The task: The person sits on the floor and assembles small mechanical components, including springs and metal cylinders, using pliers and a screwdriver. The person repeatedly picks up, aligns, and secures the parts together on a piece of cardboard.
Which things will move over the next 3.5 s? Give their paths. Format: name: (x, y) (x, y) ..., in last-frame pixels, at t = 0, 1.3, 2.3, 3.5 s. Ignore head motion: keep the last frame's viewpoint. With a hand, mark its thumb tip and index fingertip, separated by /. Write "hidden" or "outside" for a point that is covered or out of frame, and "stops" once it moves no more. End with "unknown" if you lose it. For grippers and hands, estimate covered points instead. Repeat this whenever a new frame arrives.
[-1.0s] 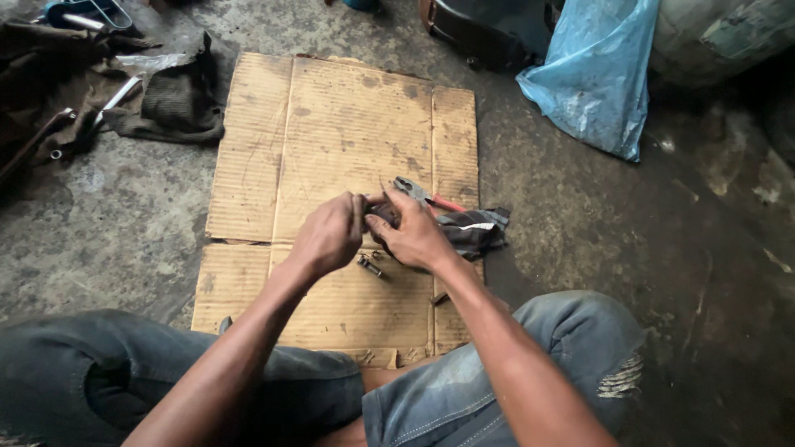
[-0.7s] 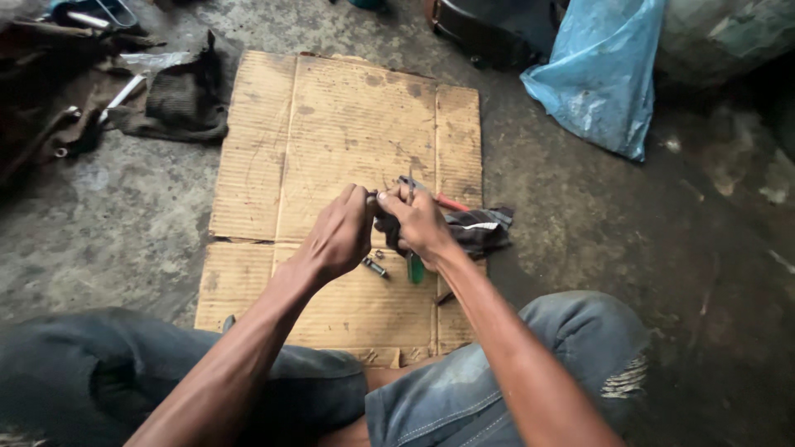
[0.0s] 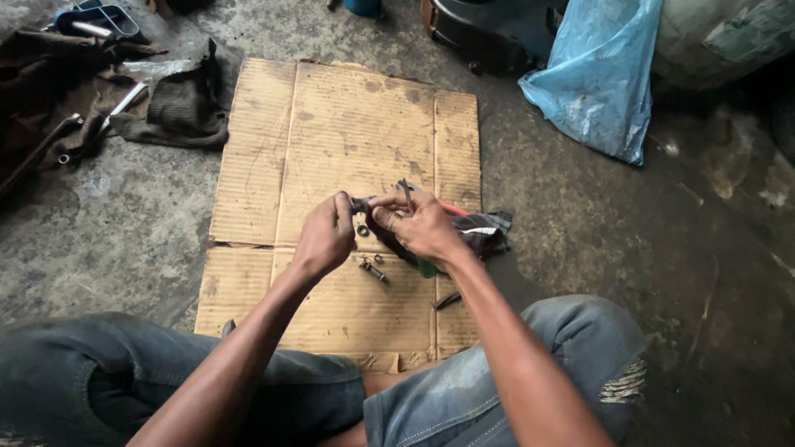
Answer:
dark metal master cylinder housing: (390, 236) (398, 250) (389, 255) (453, 265)
small piston with coil spring: (358, 205) hidden (333, 199) (355, 225)
green-handled screwdriver: (421, 252) (421, 269) hidden (438, 254)
left hand: (344, 196)/(351, 220) (382, 217)/(370, 221) (316, 174)/(319, 211) (356, 240)/(363, 229)
right hand: (374, 214)/(370, 207) (384, 206)/(384, 219) (421, 217)/(427, 210) (381, 232)/(378, 220)

